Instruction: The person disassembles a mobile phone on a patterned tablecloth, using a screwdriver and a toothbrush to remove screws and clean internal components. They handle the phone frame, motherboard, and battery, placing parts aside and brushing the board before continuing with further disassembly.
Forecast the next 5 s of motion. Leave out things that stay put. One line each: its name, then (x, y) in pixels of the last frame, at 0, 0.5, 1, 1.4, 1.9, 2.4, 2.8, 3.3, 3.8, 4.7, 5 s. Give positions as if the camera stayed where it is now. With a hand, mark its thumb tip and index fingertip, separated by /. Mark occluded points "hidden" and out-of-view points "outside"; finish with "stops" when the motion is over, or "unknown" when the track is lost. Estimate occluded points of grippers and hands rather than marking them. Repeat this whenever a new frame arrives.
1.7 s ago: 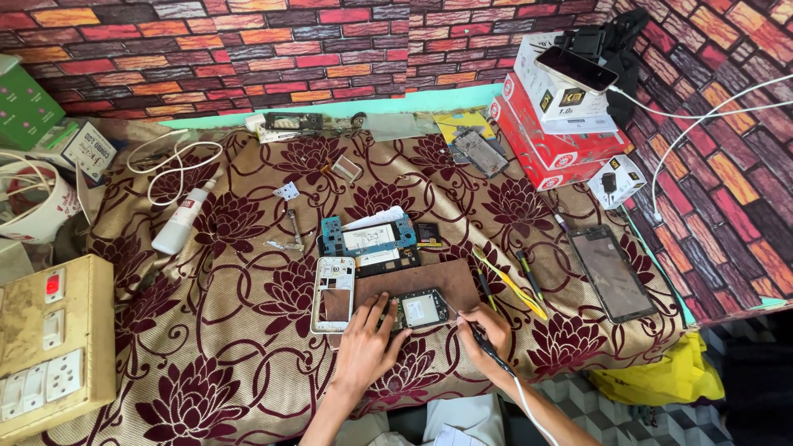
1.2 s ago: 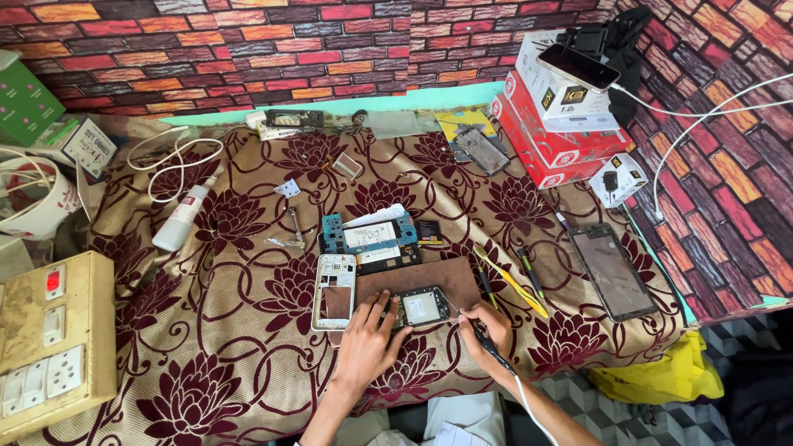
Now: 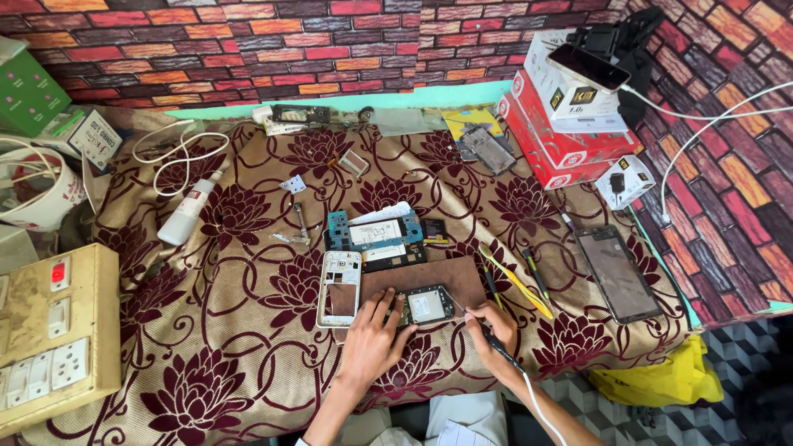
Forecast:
black soldering iron with white cord: (492, 339) (491, 340) (500, 339) (509, 339) (509, 338) (510, 337) (510, 337) (509, 339) (512, 339) stops
right hand: (471, 316)/(472, 319) (470, 316)/(471, 320) (476, 317)/(477, 319) (483, 316)/(483, 320) (485, 317)/(485, 322) (483, 315)/(483, 320) (485, 314)/(484, 320) (483, 319)/(483, 325) (487, 319)/(485, 323) stops

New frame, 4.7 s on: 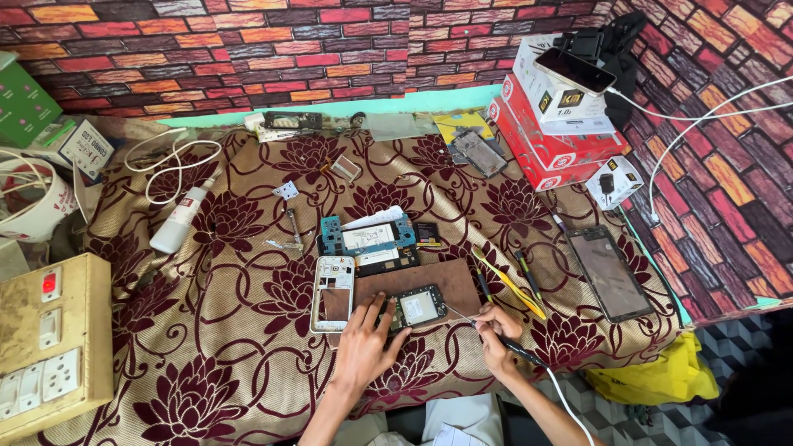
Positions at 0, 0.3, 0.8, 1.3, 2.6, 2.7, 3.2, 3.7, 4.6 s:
black soldering iron with white cord: (508, 342) (508, 342) (509, 343) (505, 342) (465, 348) (463, 347) (472, 343) (475, 338) (443, 355)
white phone frame: (332, 294) (332, 294) (332, 294) (332, 294) (332, 294) (332, 294) (332, 294) (335, 291) (369, 306)
left hand: (408, 329)/(388, 301) (408, 328)/(388, 301) (408, 329)/(388, 301) (407, 329)/(387, 302) (398, 328)/(383, 302) (398, 327)/(383, 302) (400, 328)/(388, 302) (350, 312)/(314, 265) (337, 315)/(351, 281)
right hand: (485, 322)/(480, 324) (485, 322)/(481, 325) (485, 322)/(481, 326) (479, 323)/(477, 328) (439, 329)/(442, 326) (439, 331)/(441, 329) (452, 325)/(455, 323) (453, 320)/(454, 319) (418, 336)/(420, 332)

